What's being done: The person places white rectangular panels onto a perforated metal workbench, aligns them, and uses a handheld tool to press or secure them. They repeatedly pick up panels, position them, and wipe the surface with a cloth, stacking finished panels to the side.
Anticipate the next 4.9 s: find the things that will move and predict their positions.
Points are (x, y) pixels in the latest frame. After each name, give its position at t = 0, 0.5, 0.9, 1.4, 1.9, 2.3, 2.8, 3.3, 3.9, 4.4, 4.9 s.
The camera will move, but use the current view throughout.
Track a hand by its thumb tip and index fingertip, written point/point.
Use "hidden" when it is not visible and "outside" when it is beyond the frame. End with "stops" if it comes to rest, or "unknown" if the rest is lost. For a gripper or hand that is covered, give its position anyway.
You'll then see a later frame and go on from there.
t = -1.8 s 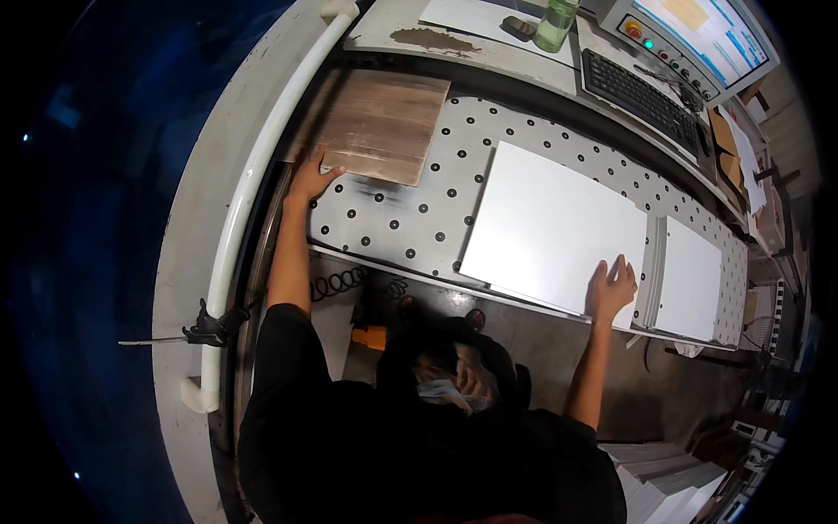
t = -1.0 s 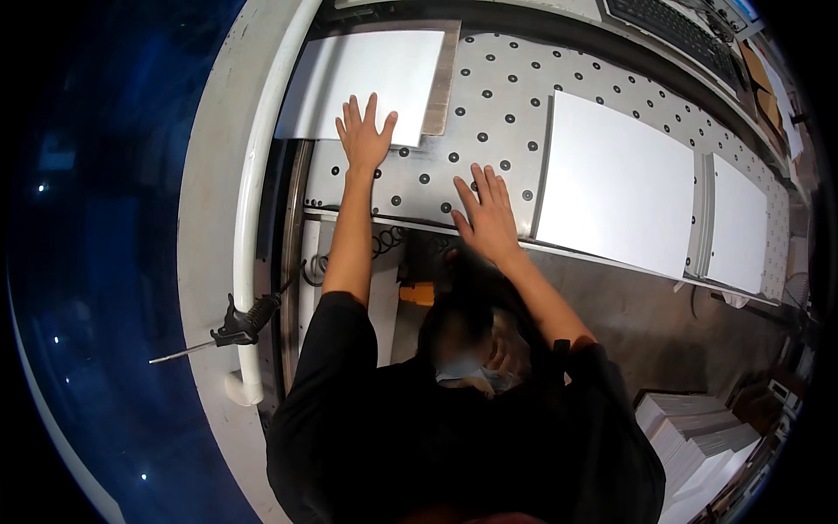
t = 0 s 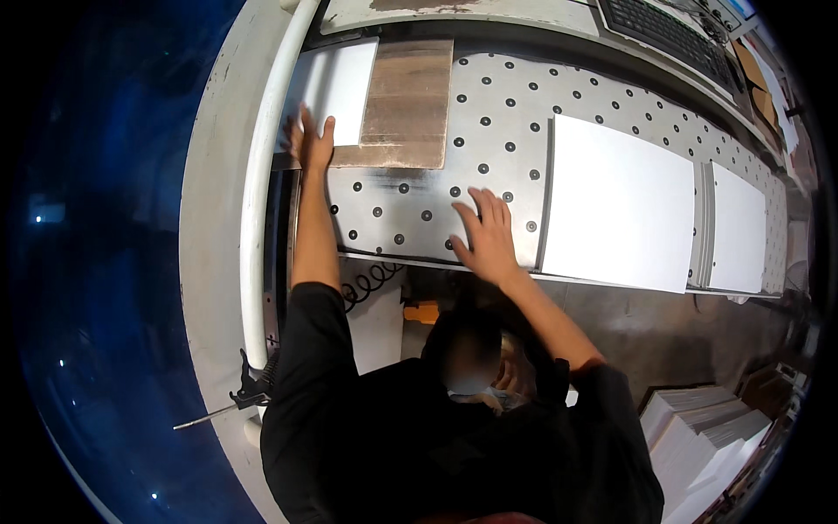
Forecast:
black air blow gun with metal nozzle: (253, 386) (253, 386) (253, 386) (253, 386) (253, 386) (253, 386) (253, 386) (290, 349) (499, 329) (522, 316) (499, 345)
left hand: (332, 119)/(301, 105) (347, 139)/(305, 144) (341, 140)/(302, 148) (336, 147)/(302, 154) (339, 146)/(303, 153) (343, 142)/(308, 150) (383, 186)/(351, 169) (434, 321)/(436, 312) (382, 239)/(386, 271) (443, 489)/(428, 404) unknown
right hand: (455, 240)/(459, 199) (436, 169)/(439, 136) (403, 172)/(400, 136) (351, 179)/(345, 141) (352, 179)/(348, 142) (354, 177)/(351, 142) (281, 390)/(221, 332) (287, 367)/(288, 344) (482, 340)/(491, 333) (505, 326)/(516, 317) (489, 353)/(500, 344)

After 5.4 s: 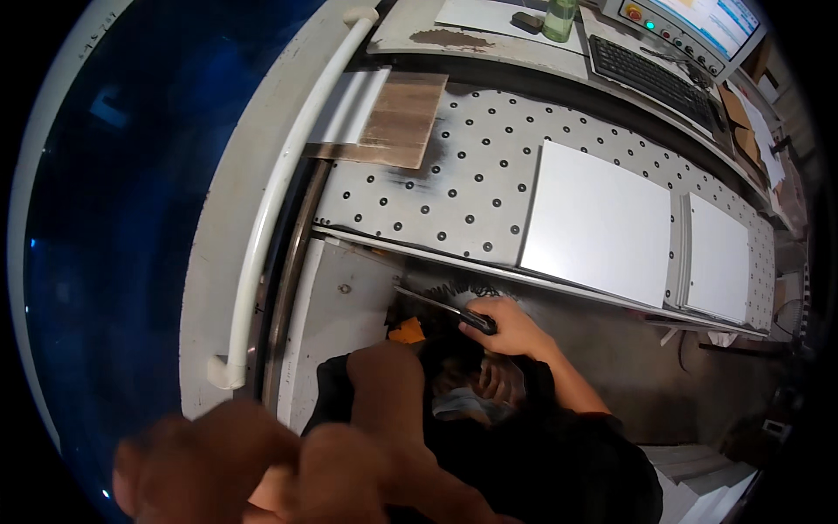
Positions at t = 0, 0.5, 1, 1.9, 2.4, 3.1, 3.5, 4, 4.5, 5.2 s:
white rectangular panel: (348, 107) (348, 107) (348, 107) (348, 107) (348, 107) (348, 107) (348, 107) (348, 107) (400, 109) (427, 165)
black air blow gun with metal nozzle: (475, 320) (478, 318) (482, 316) (492, 320) (490, 314) (540, 258) (518, 286) (588, 259) (541, 278) (446, 172)
right hand: (463, 330)/(472, 322) (467, 325)/(474, 317) (472, 322)/(483, 318) (482, 326)/(494, 322) (479, 317)/(490, 314) (517, 258)/(518, 267) (488, 288)/(493, 297) (570, 254)/(563, 266) (525, 279)/(525, 295) (425, 182)/(428, 194)

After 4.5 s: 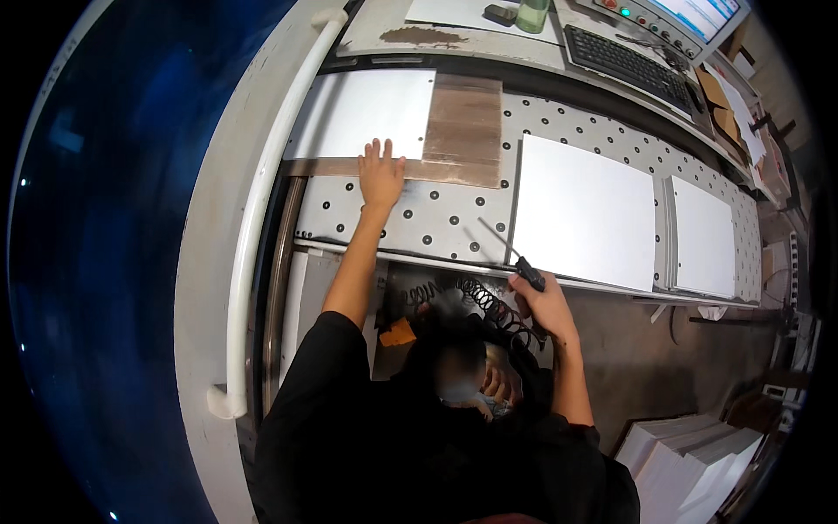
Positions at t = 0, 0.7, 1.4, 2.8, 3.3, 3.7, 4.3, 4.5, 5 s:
white rectangular panel: (363, 115) (397, 170) (397, 170) (614, 220) (704, 250) (709, 240) stops
brown wood-grain board: (454, 131) (454, 131) (454, 131) (454, 131) (454, 131) (454, 131) (452, 133) (443, 133) (403, 118)
black air blow gun with metal nozzle: (528, 272) (413, 179) (219, 326) hidden hidden hidden (231, 322) stops
left hand: (404, 160)/(387, 141) (419, 318)/(410, 301) (408, 256)/(404, 235) (538, 288)/(538, 257) (580, 278)/(588, 254) (429, 200)/(415, 176) (412, 201)/(386, 177) (419, 190)/(392, 166) (410, 176)/(372, 156)
right hand: (512, 277)/(513, 292) (398, 189)/(403, 202) (221, 345)/(222, 322) (670, 253)/(669, 256) (639, 251)/(663, 239) (663, 240)/(681, 231) (672, 247)/(684, 236) (672, 241)/(684, 229) (627, 243)/(643, 230)

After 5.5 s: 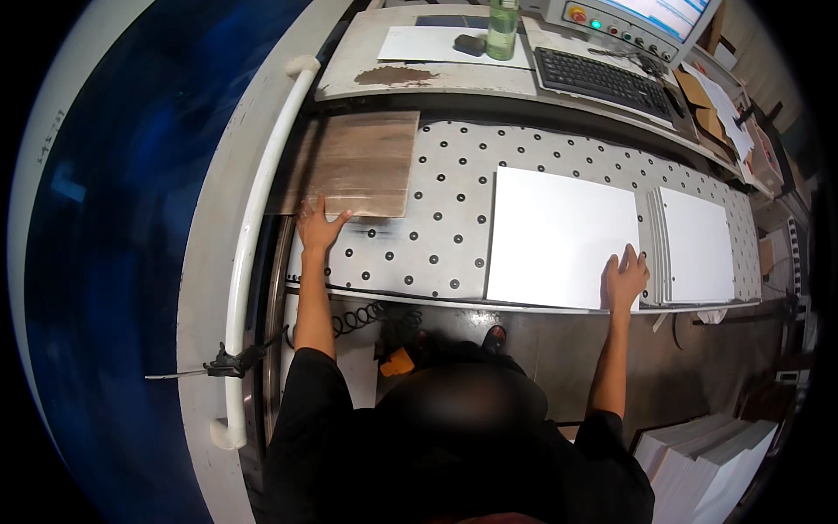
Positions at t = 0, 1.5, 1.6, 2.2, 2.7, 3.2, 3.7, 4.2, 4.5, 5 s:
white rectangular panel: (566, 238) (570, 235) (568, 235) (565, 240) (567, 238) (589, 217) (573, 279) (542, 259) (502, 242) (367, 189)
left hand: (352, 213)/(320, 194) (497, 273)/(491, 265) (495, 274)/(490, 265) (498, 274)/(489, 275) (510, 267)/(494, 270) (519, 263)/(504, 256) (476, 245)/(479, 239) (421, 260)/(416, 246) (407, 282)/(397, 266) (398, 244)/(364, 220)
right hand: (615, 259)/(631, 245) (631, 235)/(635, 231) (630, 236)/(634, 232) (637, 233)/(637, 235) (636, 230)/(638, 237) (676, 211)/(661, 221) (686, 263)/(659, 259) (612, 298)/(623, 283) (580, 283)/(594, 271) (436, 288)/(442, 259)

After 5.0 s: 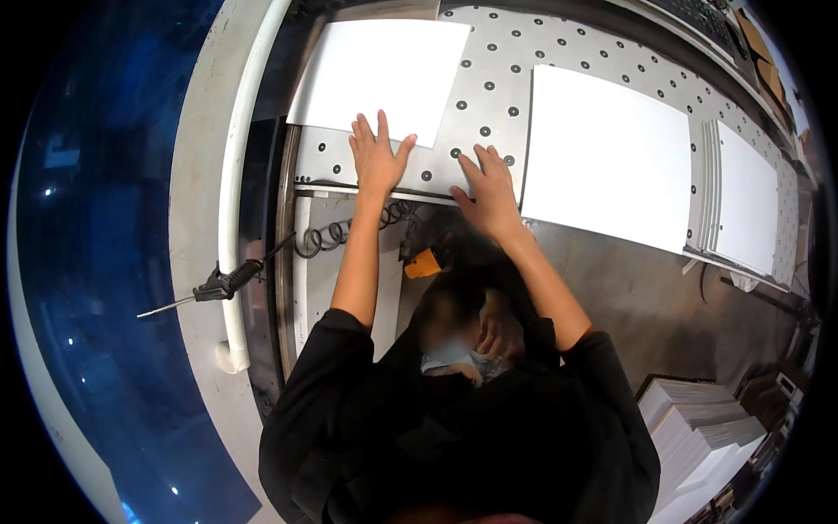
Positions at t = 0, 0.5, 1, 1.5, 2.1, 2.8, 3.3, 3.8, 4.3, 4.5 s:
white rectangular panel: (380, 79) (333, 44) (312, 48) (315, 47) (317, 46) (325, 37) (321, 35) (323, 26) (316, 32) (309, 46)
left hand: (416, 138)/(378, 113) (358, 91)/(324, 79) (335, 89)/(305, 78) (338, 87)/(294, 103) (337, 92)/(294, 102) (324, 99)/(287, 110) (328, 98)/(287, 110) (330, 98)/(289, 110) (334, 98)/(290, 109) (339, 96)/(297, 108)
right hand: (458, 187)/(466, 154) (454, 198)/(460, 161) (456, 203)/(461, 162) (423, 110)/(430, 76) (420, 108)/(421, 81) (341, 121)/(333, 87) (343, 119)/(333, 86) (341, 121)/(336, 88) stops

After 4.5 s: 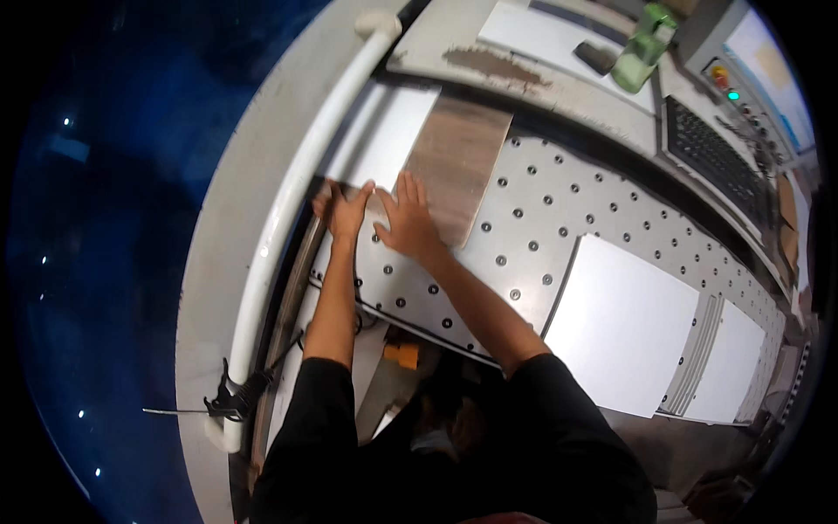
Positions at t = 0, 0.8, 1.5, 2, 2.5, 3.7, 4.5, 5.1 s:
left hand: (378, 182)/(330, 175) (408, 371)/(398, 358) (431, 459)/(450, 386) unknown
right hand: (381, 218)/(386, 183) (432, 316)/(439, 287) (428, 314)/(433, 286) (440, 321)/(440, 293) stops

